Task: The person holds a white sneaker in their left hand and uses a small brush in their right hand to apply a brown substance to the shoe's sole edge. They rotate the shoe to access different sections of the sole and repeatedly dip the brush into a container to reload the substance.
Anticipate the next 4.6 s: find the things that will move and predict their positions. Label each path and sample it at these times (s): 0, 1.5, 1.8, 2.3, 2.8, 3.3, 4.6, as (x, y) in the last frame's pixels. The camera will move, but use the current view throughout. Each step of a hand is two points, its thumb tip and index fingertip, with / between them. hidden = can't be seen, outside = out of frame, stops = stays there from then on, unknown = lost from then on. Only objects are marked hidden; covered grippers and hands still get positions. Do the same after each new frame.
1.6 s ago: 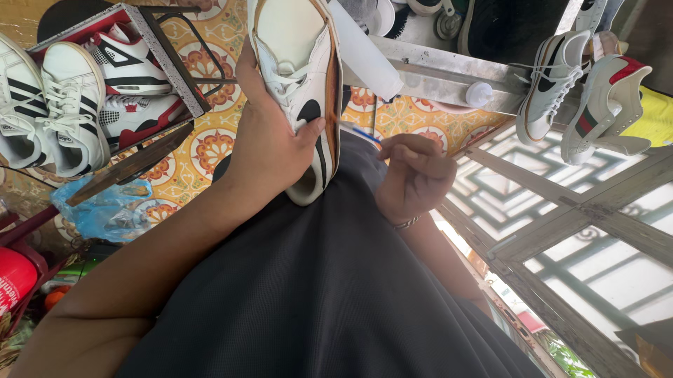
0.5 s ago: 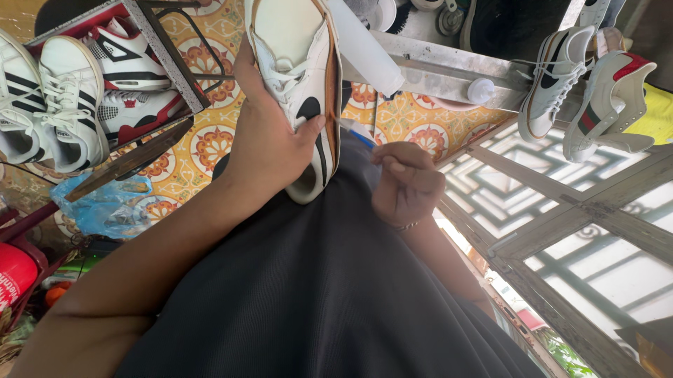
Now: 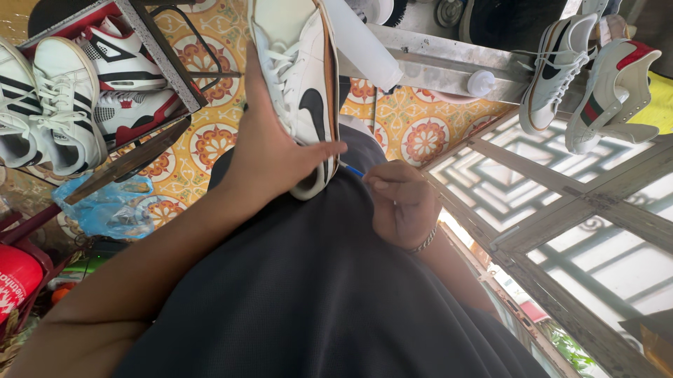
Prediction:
white sneaker with black swoosh: (299, 89) (318, 64) (336, 51) (333, 48) (328, 43) (324, 35) (324, 18)
small blue paintbrush: (360, 174) (425, 100) (422, 100) (437, 117) (437, 116) (506, 138) (396, 136)
left hand: (340, 147)/(253, 44) (339, 148)/(333, 106) (355, 125)/(350, 84) (347, 112)/(343, 81) (357, 115)/(349, 75) (351, 101)/(331, 54) (355, 92)/(307, 36)
right hand: (372, 175)/(388, 181) (425, 98)/(430, 101) (429, 98)/(432, 100) (451, 118)/(451, 119) (456, 118)/(450, 121) (546, 146)/(540, 151) (399, 163)/(418, 171)

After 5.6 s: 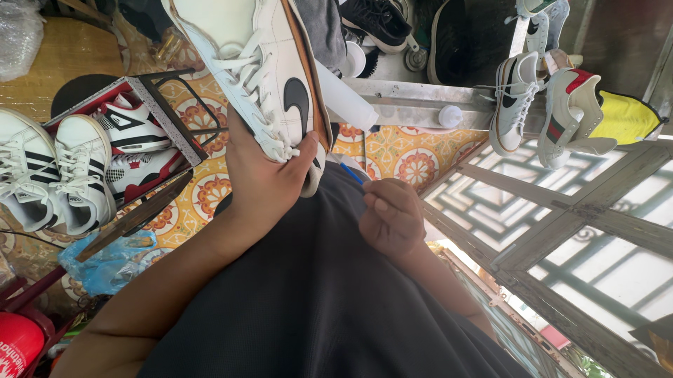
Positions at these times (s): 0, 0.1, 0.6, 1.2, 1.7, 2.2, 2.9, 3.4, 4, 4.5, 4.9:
white sneaker with black swoosh: (268, 76) (267, 75) (263, 73) (266, 90) (279, 87) (287, 88) (296, 86) (308, 83) (310, 82) (307, 82) (302, 89)
small blue paintbrush: (357, 178) (358, 178) (359, 179) (400, 136) (398, 133) (415, 150) (515, 175) (392, 166) (367, 175) (367, 175) (423, 145)
left hand: (311, 134)/(261, 89) (312, 133)/(262, 89) (313, 130)/(269, 90) (305, 146)/(291, 114) (318, 144)/(304, 111) (326, 153)/(315, 122) (327, 142)/(310, 111) (328, 143)/(286, 96) (329, 140)/(281, 87) (331, 137)/(279, 88) (336, 145)/(301, 99)
right hand: (368, 193)/(382, 199) (369, 194)/(384, 200) (376, 190)/(388, 195) (406, 137)/(410, 141) (404, 128)/(405, 132) (428, 146)/(426, 150) (553, 191)/(553, 186) (412, 172)/(426, 179) (381, 182)/(394, 192) (381, 178)/(398, 186) (440, 167)/(452, 179)

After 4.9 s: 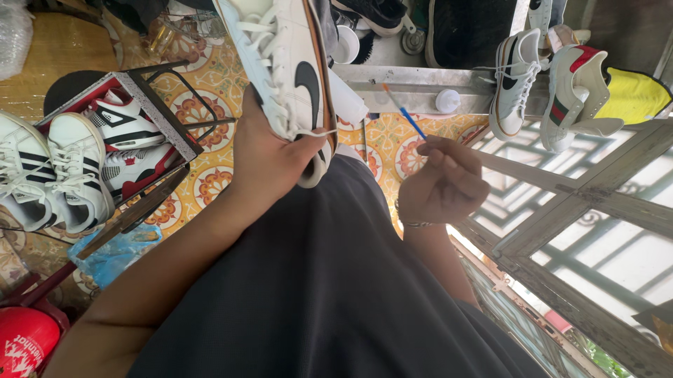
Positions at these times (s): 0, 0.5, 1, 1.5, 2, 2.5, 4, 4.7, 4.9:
white sneaker with black swoosh: (286, 71) (284, 80) (209, 103) (213, 110) (212, 96) (227, 84) (226, 93) (222, 100) (221, 99)
small blue paintbrush: (416, 128) (418, 118) (431, 96) (395, 63) (386, 64) (438, 56) (299, 176) (312, 162) (307, 169)
left hand: (325, 130)/(286, 83) (314, 135)/(294, 91) (245, 149)/(228, 114) (246, 151)/(233, 125) (255, 139)/(234, 111) (281, 135)/(253, 107) (261, 148)/(229, 103) stops
right hand: (435, 152)/(448, 163) (406, 136)/(406, 119) (447, 101)/(450, 91) (407, 56)/(406, 50) (405, 52)/(404, 53) (454, 59)/(462, 53) (316, 184)/(320, 193) (337, 181)/(340, 186) (334, 186)/(335, 191)

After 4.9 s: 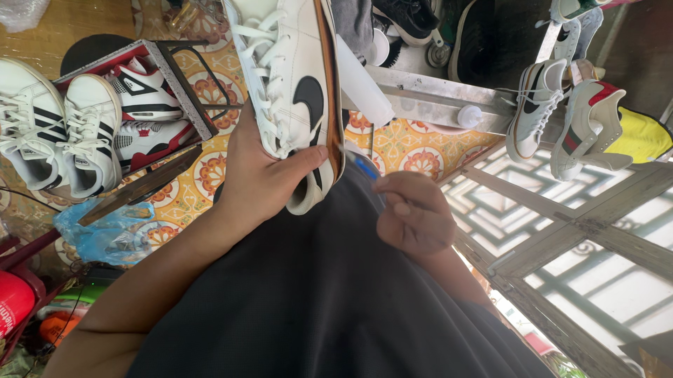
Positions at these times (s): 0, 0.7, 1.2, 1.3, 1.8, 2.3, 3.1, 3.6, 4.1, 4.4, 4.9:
white sneaker with black swoosh: (292, 89) (292, 90) (285, 88) (284, 87) (273, 75) (270, 72) (300, 72) (345, 106) (330, 70) (302, 88) (303, 111)
small blue paintbrush: (370, 174) (370, 173) (376, 177) (373, 172) (365, 177) (374, 169) (443, 114) (433, 99) (426, 88) (402, 114) (365, 119)
left hand: (321, 148)/(295, 93) (318, 145)/(288, 84) (320, 146)/(277, 82) (320, 143)/(275, 83) (316, 129)/(259, 77) (314, 127)/(261, 79) (327, 157)/(295, 91) (301, 169)/(298, 100) (256, 103)/(249, 64) (328, 130)/(281, 67) (319, 139)/(308, 110)
right hand: (391, 195)/(402, 202) (392, 197)/(404, 206) (399, 195)/(415, 201) (396, 195)/(409, 200) (381, 192)/(397, 201) (391, 190)/(403, 198) (457, 148)/(475, 166) (496, 93)/(509, 50) (387, 139)/(405, 109) (355, 169)/(383, 136) (325, 179)/(336, 128)

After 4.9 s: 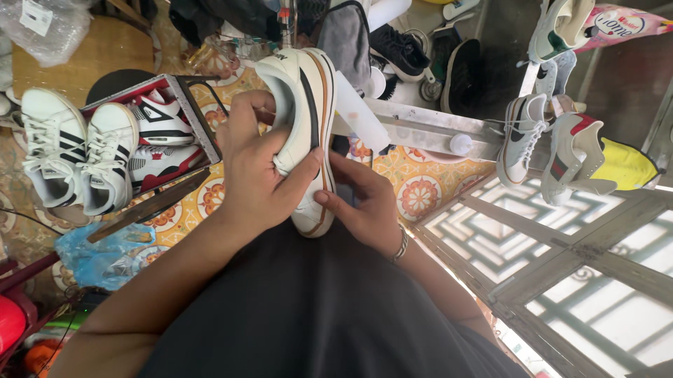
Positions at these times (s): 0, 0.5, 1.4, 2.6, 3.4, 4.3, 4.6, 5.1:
white sneaker with black swoosh: (305, 136) (284, 151) (271, 149) (272, 166) (280, 170) (259, 151) (259, 147) (265, 143)
small blue paintbrush: (357, 147) (326, 150) (320, 158) (390, 183) (366, 197) (435, 169) (404, 167) (400, 164)
left hand: (319, 158)/(310, 134) (290, 173)/(274, 154) (296, 187)/(271, 142) (291, 199)/(287, 175) (287, 201)/(287, 182) (291, 199)/(262, 169) (291, 199)/(266, 168) (300, 198)/(277, 169)
right hand: (321, 197)/(331, 153) (306, 201)/(308, 160) (310, 210)/(304, 159) (417, 174)/(418, 170) (379, 190)/(397, 189) (445, 171)/(452, 174) (410, 166)/(417, 169) (403, 161)/(408, 165)

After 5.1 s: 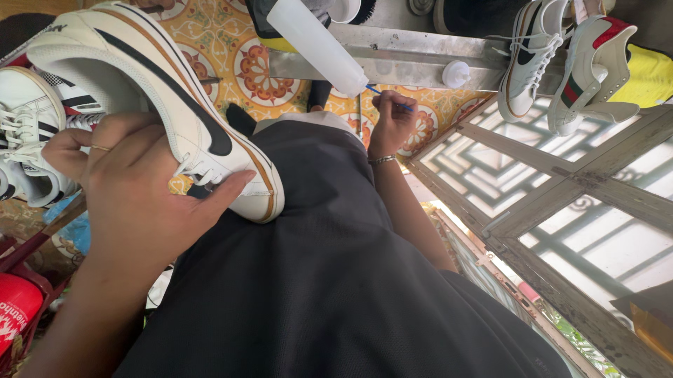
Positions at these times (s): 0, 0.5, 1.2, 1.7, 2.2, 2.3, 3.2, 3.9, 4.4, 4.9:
white sneaker with black swoosh: (173, 110) (175, 110) (179, 110) (203, 128) (202, 140) (200, 141) (194, 137) (194, 137) (192, 139) (191, 146)
small blue paintbrush: (385, 97) (400, 110) (400, 104) (395, 105) (371, 132) (358, 142) (331, 149) (334, 160) (337, 122) (297, 136)
left hand: (243, 176)/(201, 144) (244, 175)/(201, 146) (254, 179)/(202, 135) (247, 172)/(216, 135) (234, 168)/(212, 143) (232, 168)/(214, 148) (227, 167)/(217, 170) (227, 169)/(216, 169) (234, 169)/(211, 167) (235, 170)/(210, 159)
right hand: (387, 93)/(394, 97) (415, 107)/(418, 114) (418, 106)/(421, 111) (408, 102)/(415, 106) (397, 120)/(407, 118) (380, 128)/(393, 124) (348, 137)/(369, 134) (351, 148)/(375, 144) (353, 144)/(353, 138) (309, 182)/(270, 176)

